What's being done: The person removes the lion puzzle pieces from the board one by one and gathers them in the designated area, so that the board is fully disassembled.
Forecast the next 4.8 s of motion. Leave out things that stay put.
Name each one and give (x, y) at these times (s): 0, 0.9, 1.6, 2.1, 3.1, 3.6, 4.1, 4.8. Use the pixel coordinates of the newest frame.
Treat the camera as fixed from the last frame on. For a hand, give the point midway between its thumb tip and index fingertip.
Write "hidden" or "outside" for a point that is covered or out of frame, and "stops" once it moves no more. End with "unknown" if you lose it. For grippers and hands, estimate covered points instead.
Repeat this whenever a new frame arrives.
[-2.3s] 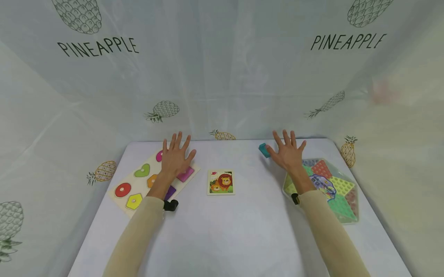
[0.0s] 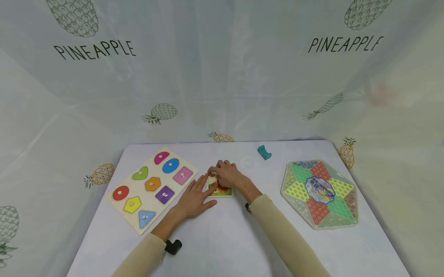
cream puzzle piece with pink mark: (212, 178) (212, 178) (212, 178) (212, 178) (212, 178) (212, 178) (213, 176) (225, 174)
right hand: (212, 177) (214, 177) (212, 177) (212, 178) (213, 177) (210, 177) (210, 176) (224, 172)

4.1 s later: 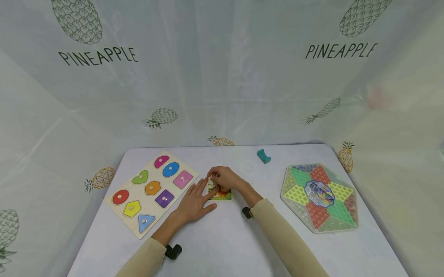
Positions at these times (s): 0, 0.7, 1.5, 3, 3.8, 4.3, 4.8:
cream puzzle piece with pink mark: (213, 180) (224, 178) (238, 181) stops
right hand: (210, 180) (224, 176) (238, 179) stops

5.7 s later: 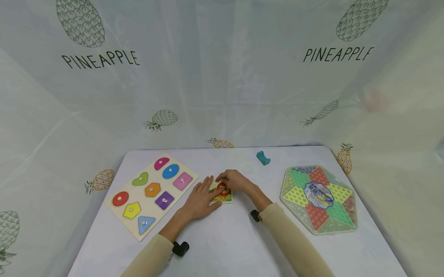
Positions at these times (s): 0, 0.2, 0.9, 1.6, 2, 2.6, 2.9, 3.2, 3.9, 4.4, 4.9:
puzzle piece with left mane edge: (220, 184) (220, 184) (219, 182) (218, 182) (220, 183) (222, 183) (226, 181) (233, 180) (246, 182) stops
right hand: (220, 183) (220, 184) (219, 184) (218, 181) (219, 182) (220, 181) (225, 178) (235, 177) (250, 180) stops

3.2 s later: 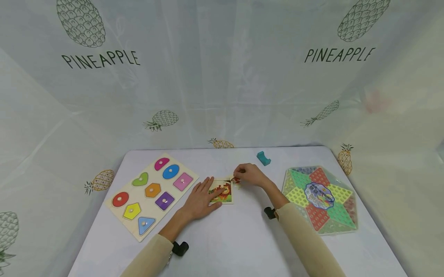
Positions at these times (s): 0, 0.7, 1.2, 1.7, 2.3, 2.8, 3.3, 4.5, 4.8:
puzzle piece with left mane edge: (234, 180) (246, 183) (246, 184) (246, 184) (246, 183) (247, 184) hidden hidden hidden
right hand: (235, 177) (250, 181) (250, 181) (249, 182) (249, 182) (248, 182) (233, 184) (227, 184) (227, 181)

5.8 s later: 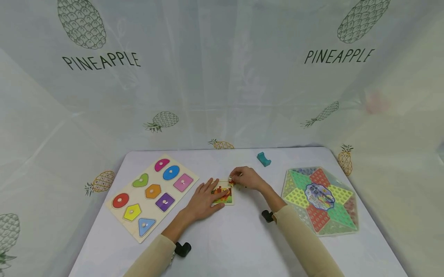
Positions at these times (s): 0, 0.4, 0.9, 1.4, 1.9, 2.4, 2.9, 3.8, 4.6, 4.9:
puzzle piece with right mane corner: (232, 182) (242, 180) (255, 184) stops
right hand: (232, 179) (243, 178) (257, 181) (259, 183) (259, 183) (259, 184) (253, 181) (215, 192) stops

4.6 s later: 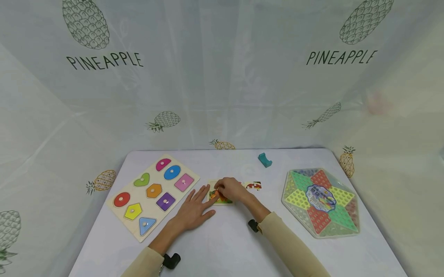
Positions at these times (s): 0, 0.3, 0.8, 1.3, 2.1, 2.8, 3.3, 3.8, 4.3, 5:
puzzle piece with green foliage: (214, 192) (214, 192) (214, 192) (215, 192) (222, 189) (237, 193) stops
right hand: (217, 191) (217, 191) (216, 191) (216, 192) (224, 186) (242, 192) stops

